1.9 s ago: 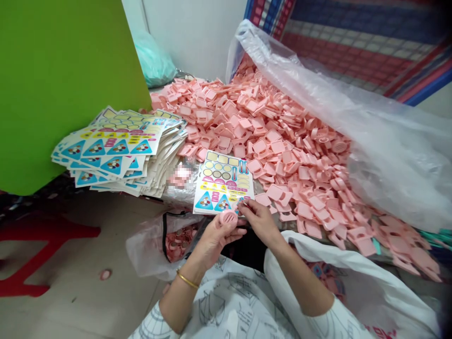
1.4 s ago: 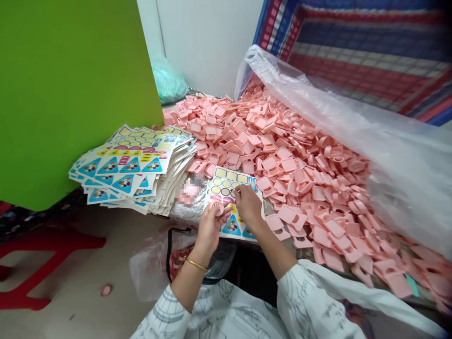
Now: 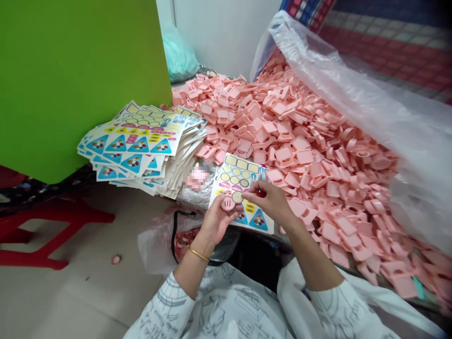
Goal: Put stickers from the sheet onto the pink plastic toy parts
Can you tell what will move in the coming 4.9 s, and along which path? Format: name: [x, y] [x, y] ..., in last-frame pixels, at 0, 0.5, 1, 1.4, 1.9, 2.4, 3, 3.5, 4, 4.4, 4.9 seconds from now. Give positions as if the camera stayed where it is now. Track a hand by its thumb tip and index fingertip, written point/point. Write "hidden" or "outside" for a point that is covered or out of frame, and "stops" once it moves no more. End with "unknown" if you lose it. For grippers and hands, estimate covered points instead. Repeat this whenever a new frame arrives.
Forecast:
round pink toy part with ring: [227, 203] [231, 218] [231, 221] [231, 221] [210, 230] hidden hidden hidden hidden hidden hidden
round pink toy part with ring: hidden hidden hidden hidden hidden hidden hidden [331, 181] [262, 222] [240, 207] [237, 195]
round yellow sticker: [237, 197] [233, 217] [231, 220] [231, 221] [209, 229] hidden hidden hidden hidden hidden hidden
small red sticker-lifting tool: [254, 193] [252, 209] [249, 212] [248, 213] [236, 227] [289, 235] [314, 205] [333, 183] [267, 202] hidden hidden
left hand: [229, 195]/[232, 197] [220, 203]/[235, 207] [221, 207]/[233, 211] [221, 208]/[233, 212] [217, 225]/[214, 222] [205, 230]/[198, 226] [242, 239]/[236, 235] [246, 235]/[244, 228] [267, 214]/[264, 206] [247, 201]/[238, 201] [242, 194]/[236, 193]
right hand: [243, 193]/[251, 196] [239, 212]/[247, 215] [236, 216]/[244, 217] [237, 217]/[244, 217] [226, 231]/[234, 225] [280, 233]/[275, 232] [363, 186]/[375, 178] [331, 181]/[325, 177] [266, 212]/[261, 206] [262, 189]/[257, 192] [256, 184]/[254, 184]

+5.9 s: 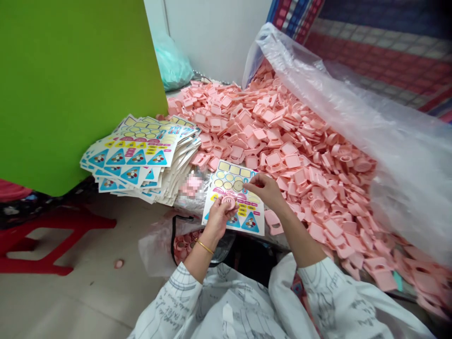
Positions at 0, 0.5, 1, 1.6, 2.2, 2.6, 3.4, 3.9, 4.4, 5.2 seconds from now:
round pink toy part with ring: [228, 202] [225, 213] [226, 216] [227, 217] [226, 221] [183, 236] hidden hidden hidden hidden
colorful sticker sheet: [235, 197] [235, 197] [235, 197] [235, 197] [235, 197] [235, 197] [234, 196] [228, 196] [125, 134] [126, 149]
round yellow sticker: [238, 186] [230, 211] [226, 216] [227, 217] [199, 229] [183, 236] hidden hidden hidden hidden
small red sticker-lifting tool: hidden [247, 204] [243, 206] [243, 208] [238, 217] [255, 224] [265, 209] [257, 221] [245, 218] [247, 223]
left hand: [234, 201]/[229, 199] [219, 202]/[227, 204] [219, 205]/[227, 205] [221, 206]/[228, 206] [229, 215]/[227, 216] [192, 230]/[186, 228] [211, 218]/[205, 209] [215, 223]/[209, 201] [123, 149]/[118, 136] [175, 225]/[168, 220]
right hand: [243, 184]/[251, 187] [236, 208]/[244, 209] [232, 212]/[240, 213] [232, 214]/[241, 213] [230, 216]/[237, 218] [245, 229]/[250, 212] [260, 208]/[261, 210] [248, 219]/[249, 218] [240, 220]/[237, 216] [268, 194]/[266, 191]

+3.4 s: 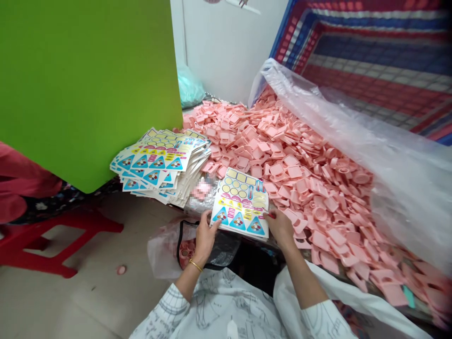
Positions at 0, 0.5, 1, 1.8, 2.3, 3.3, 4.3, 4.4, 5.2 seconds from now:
colorful sticker sheet: [241, 202] [236, 198] [157, 142] [151, 155] stops
rectangular pink toy part: hidden hidden hidden [278, 207] [245, 208] [226, 191] stops
small red sticker-lifting tool: [270, 215] [263, 223] [252, 219] [254, 222] [255, 225] hidden hidden hidden hidden
left hand: [220, 220]/[214, 212] [226, 217]/[219, 201] [157, 153]/[153, 143] [188, 223]/[181, 219] [243, 208]/[245, 202] [230, 190]/[228, 185] stops
right hand: [265, 214]/[266, 216] [254, 221]/[255, 222] [247, 220]/[244, 218] [272, 201]/[271, 198] [257, 216]/[252, 217] [240, 180]/[237, 180] stops

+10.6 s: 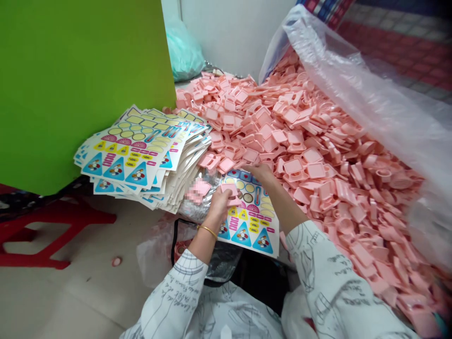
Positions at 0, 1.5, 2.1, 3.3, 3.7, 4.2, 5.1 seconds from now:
rectangular pink toy part: [230, 194] [230, 195] [236, 222] [235, 230] [235, 231] [236, 232] hidden
blue heart sticker: [234, 173] hidden [243, 218] [236, 225] [236, 227] [236, 227] hidden
small red sticker-lifting tool: hidden hidden [262, 218] [253, 225] [253, 226] [253, 227] [302, 242]
left hand: [234, 194]/[233, 187] [234, 194]/[232, 187] [221, 204]/[242, 208] [222, 209]/[240, 213] [227, 211]/[240, 216] [230, 214]/[238, 217] [182, 241]/[173, 235]

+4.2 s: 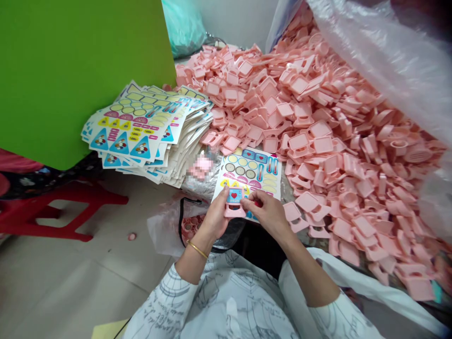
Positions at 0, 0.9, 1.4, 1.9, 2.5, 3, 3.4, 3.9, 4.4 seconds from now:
rectangular pink toy part: [295, 216] [293, 212] [276, 186] [245, 173] [244, 173] [245, 172] [245, 174] [246, 179] [246, 180]
blue heart sticker: [249, 154] [249, 154] [249, 154] [249, 154] [249, 154] [253, 140] [251, 166] [244, 175] [244, 176]
small red sticker-lifting tool: [253, 198] [302, 214] hidden hidden hidden hidden hidden hidden hidden
left hand: [230, 185]/[238, 189] [186, 214]/[178, 209] [249, 190]/[249, 181] [246, 165]/[244, 163] [246, 165]/[243, 160] [248, 168]/[248, 167] [235, 155]/[251, 166] [230, 157]/[251, 167] [233, 159]/[252, 170]
right hand: [243, 201]/[249, 207] [291, 212]/[298, 205] [282, 188]/[279, 196] [264, 154]/[259, 153] [260, 157]/[256, 158] [255, 133]/[262, 144] [260, 164]/[270, 175] [252, 175]/[261, 187] [252, 176]/[260, 187]

